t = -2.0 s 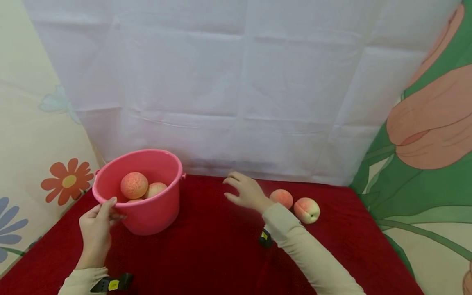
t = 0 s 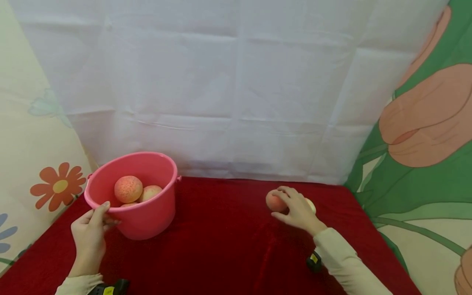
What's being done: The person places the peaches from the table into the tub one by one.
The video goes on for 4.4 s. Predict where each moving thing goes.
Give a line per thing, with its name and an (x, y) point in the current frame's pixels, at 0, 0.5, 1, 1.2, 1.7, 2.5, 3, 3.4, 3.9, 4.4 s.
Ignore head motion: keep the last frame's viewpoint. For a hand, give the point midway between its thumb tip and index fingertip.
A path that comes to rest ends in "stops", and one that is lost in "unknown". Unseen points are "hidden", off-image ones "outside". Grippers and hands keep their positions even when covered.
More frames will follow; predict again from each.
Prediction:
pink and pale yellow peach: (306, 208) (306, 208) (306, 208) (306, 208) (301, 208) (304, 206) (305, 201) (307, 194) (308, 187) (306, 184)
right hand: (275, 206) (286, 204) (292, 204) (293, 205) (297, 208) (300, 206) (301, 201) (302, 194) (303, 187) (302, 184)

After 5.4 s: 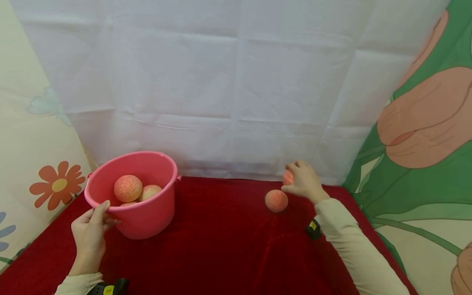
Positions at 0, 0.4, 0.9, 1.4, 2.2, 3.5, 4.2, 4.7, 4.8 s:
pink and pale yellow peach: (294, 179) (288, 176) (282, 175) (276, 174) (265, 174) (246, 173) (238, 171) (234, 167) (233, 166)
right hand: (287, 179) (281, 177) (275, 176) (269, 176) (259, 176) (240, 174) (232, 172) (228, 168) (227, 167)

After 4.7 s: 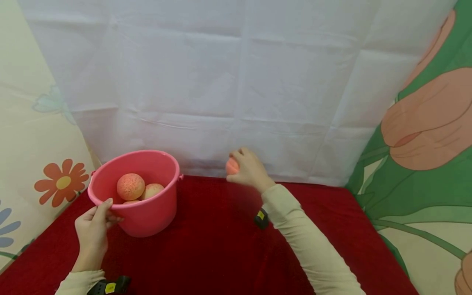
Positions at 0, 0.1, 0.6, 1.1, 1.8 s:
pink and pale yellow peach: (236, 166) (235, 165) (231, 161) (225, 159) (203, 160)
right hand: (230, 167) (229, 166) (224, 163) (218, 159) (197, 161)

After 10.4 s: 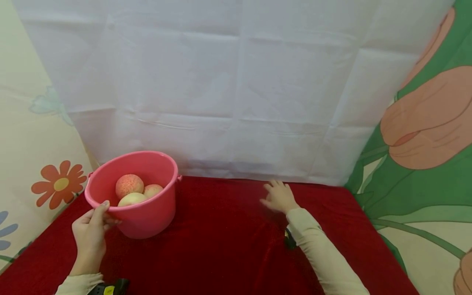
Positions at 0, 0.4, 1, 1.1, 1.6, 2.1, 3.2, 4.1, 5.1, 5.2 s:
pink peach: (277, 201) (277, 201) (277, 200) (277, 200) (275, 198) (273, 194) (270, 179) (270, 169) (255, 167) (252, 166)
right hand: (264, 195) (271, 197) (271, 202) (271, 202) (270, 198) (268, 195) (266, 180) (265, 170) (251, 168) (249, 167)

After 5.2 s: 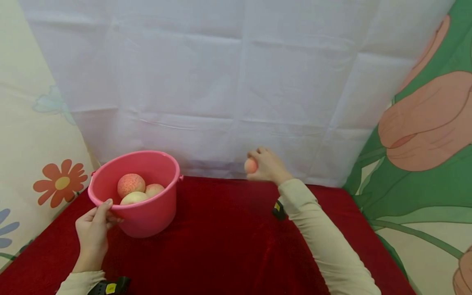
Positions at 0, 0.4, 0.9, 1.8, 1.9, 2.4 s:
pink peach: (254, 166) (247, 165) (238, 164) (216, 163) (213, 163) hidden
right hand: (250, 168) (243, 167) (234, 166) (211, 165) (209, 166) unknown

